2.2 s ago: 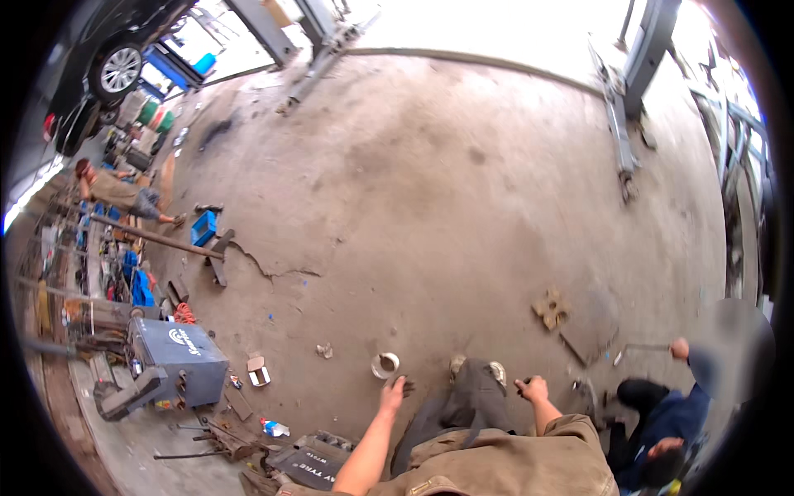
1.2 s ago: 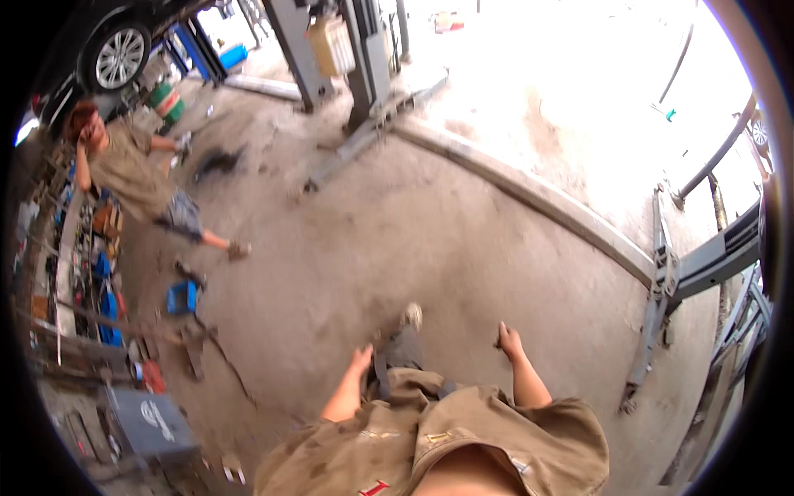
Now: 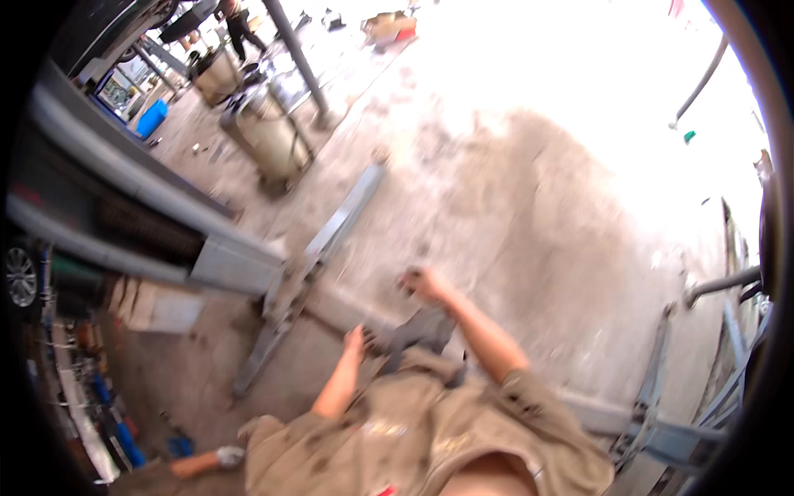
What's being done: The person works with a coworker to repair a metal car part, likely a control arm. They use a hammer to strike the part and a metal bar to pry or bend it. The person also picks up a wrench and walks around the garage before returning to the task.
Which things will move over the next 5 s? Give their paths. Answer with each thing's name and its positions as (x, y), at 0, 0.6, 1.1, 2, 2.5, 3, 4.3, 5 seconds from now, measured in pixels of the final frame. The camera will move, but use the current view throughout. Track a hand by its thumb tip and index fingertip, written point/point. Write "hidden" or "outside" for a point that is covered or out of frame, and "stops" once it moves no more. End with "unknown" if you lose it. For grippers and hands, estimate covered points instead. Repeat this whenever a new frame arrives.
short chrome socket: hidden hidden hidden hidden (355, 28) (355, 28) (353, 16) (324, 10)
left hand: (366, 327)/(370, 327) (425, 72)/(438, 79) (382, 26)/(386, 31) outside outside outside (329, 6)/(328, 9) (335, 1)/(334, 2)
right hand: (408, 292)/(409, 290) (431, 77)/(429, 90) (384, 31)/(386, 37) outside outside outside (351, 6)/(351, 9) (350, 11)/(351, 14)

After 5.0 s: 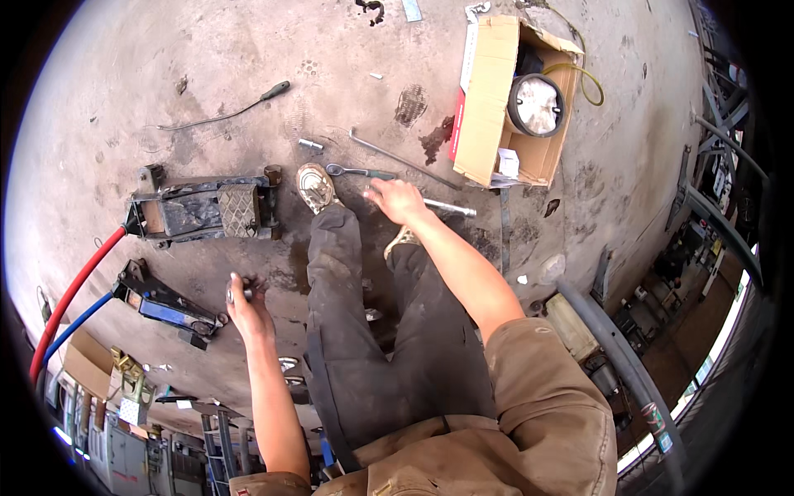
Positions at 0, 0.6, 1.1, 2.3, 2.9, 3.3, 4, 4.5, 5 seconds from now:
short chrome socket: (232, 295) (382, 302) (603, 246) hidden (659, 296) (663, 297) (658, 290) (655, 284) (656, 276)
chrome socket extension bar: (447, 206) (396, 137) (396, 137) hidden hidden hidden hidden hidden hidden
left hand: (230, 279)/(245, 282) (462, 297)/(456, 298) (639, 281)/(635, 280) (678, 279)/(673, 276) (672, 267)/(671, 265) (665, 271)/(665, 269) (665, 284)/(665, 282) (666, 284)/(666, 283) (662, 291)/(662, 290)
right hand: (366, 194)/(375, 188) (484, 263)/(477, 255) (615, 305)/(613, 303) (678, 284)/(677, 282) (669, 306)/(668, 305) (671, 306)/(671, 305) (665, 299)/(666, 298) (665, 294)/(664, 293) (665, 290)/(664, 290)

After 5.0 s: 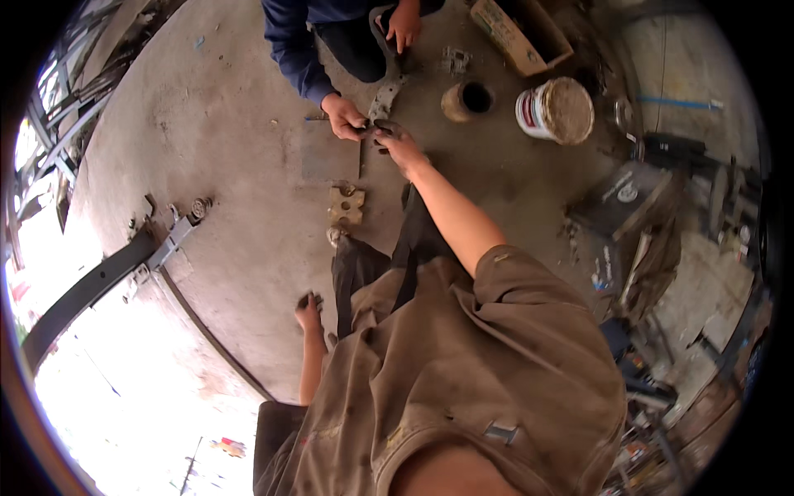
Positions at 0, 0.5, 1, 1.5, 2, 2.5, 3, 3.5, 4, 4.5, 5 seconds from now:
short chrome socket: (370, 128) (386, 120) stops
grey metal control arm: (392, 72) (392, 72) (392, 72) (392, 72) (392, 72) (392, 72) (392, 72) (392, 72) (392, 72) (419, 91) (414, 88)
left hand: (310, 292)/(311, 291) (375, 260)/(376, 261) (426, 247)/(425, 238) (426, 241)/(443, 222) (410, 212)/(413, 204) (389, 172)/(388, 175) (386, 154)/(382, 150) (364, 145)/(365, 139) (368, 145)/(370, 141) (385, 156)/(384, 153) (410, 186)/(411, 183)
right hand: (378, 134)/(377, 135) (473, 174)/(482, 178) (447, 177)/(445, 187) (426, 225)/(427, 219) (445, 172)/(448, 171) (429, 136)/(440, 141) (416, 144)/(422, 145) (410, 137)/(405, 133) (433, 98)/(432, 102) (425, 100)/(426, 94) (422, 97)/(424, 87)

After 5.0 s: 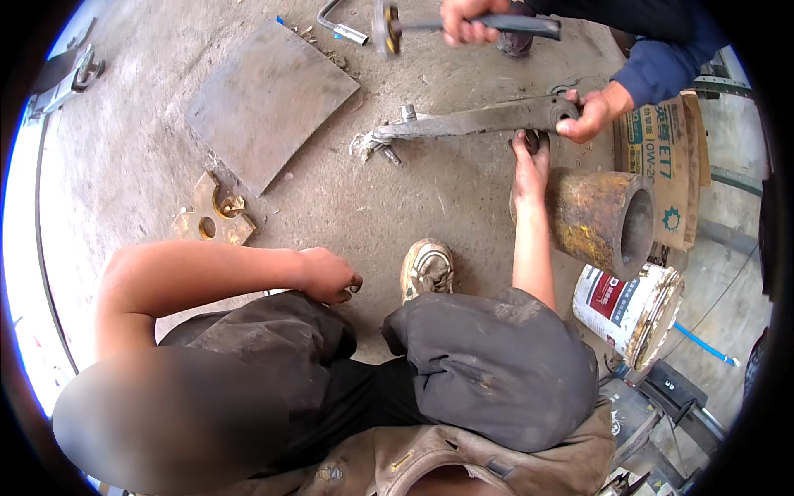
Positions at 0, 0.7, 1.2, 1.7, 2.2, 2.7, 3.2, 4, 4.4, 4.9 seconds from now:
short chrome socket: (408, 113) (424, 146) (426, 160) (417, 147) (415, 142) (418, 140) (397, 91) stops
grey metal control arm: (476, 120) (488, 141) (487, 154) (482, 127) (480, 122) (484, 139) (462, 104) (481, 103) (482, 108) (473, 107)
left hand: (348, 296)/(354, 287) (394, 223)/(378, 231) (431, 184)/(445, 199) (398, 174)/(424, 167) (396, 169)/(425, 166) (397, 165)/(418, 161) (371, 113)/(393, 112) (474, 100)/(476, 82) (481, 105)/(485, 84) (480, 101)/(488, 84)
right hand: (522, 131)/(534, 119) (527, 140)/(550, 128) (527, 145)/(548, 131) (520, 113)/(540, 103) (501, 99)/(537, 100) (518, 118)/(542, 119) (501, 88)/(515, 90) (498, 91)/(504, 95) (554, 156)/(574, 131) (540, 122)/(545, 78)

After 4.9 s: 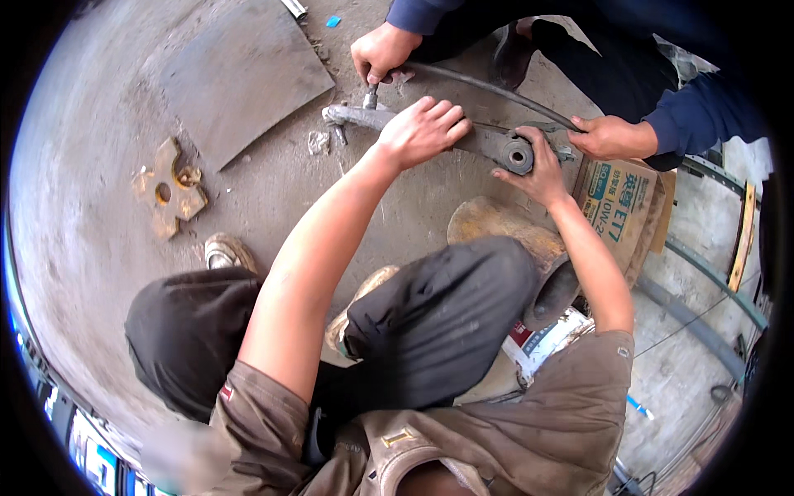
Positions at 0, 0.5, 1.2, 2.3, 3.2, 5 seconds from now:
left hand: (447, 136)/(461, 122) (436, 132)/(447, 116) (437, 131)/(442, 113) (315, 118)/(314, 131) (327, 115)/(323, 134) (333, 109)/(331, 127)
right hand: (498, 174)/(519, 134) (498, 158)/(508, 133) (509, 139)/(516, 126) (510, 134)/(518, 125) (510, 110)/(513, 115) (529, 109)/(524, 117)

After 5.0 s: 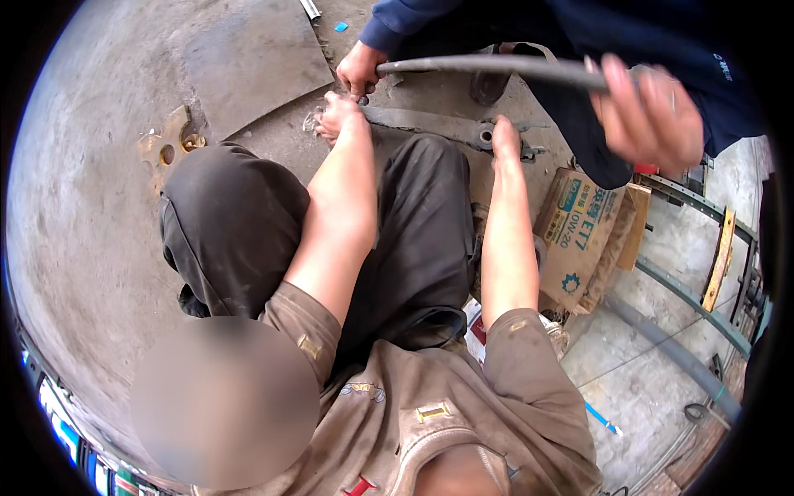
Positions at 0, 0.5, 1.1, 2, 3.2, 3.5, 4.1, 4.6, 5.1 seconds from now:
grey metal control arm: (419, 122) (403, 118) (416, 125) (407, 122) (407, 123) (405, 122) (409, 124) (396, 125) (414, 130)
left hand: (320, 100)/(316, 117) (317, 100)/(315, 113) (323, 98)/(318, 116) (310, 98)/(312, 114) (309, 103)/(314, 113) (304, 108)/(312, 112) (310, 100)/(312, 113) (307, 102)/(304, 116) (324, 107)/(329, 110)

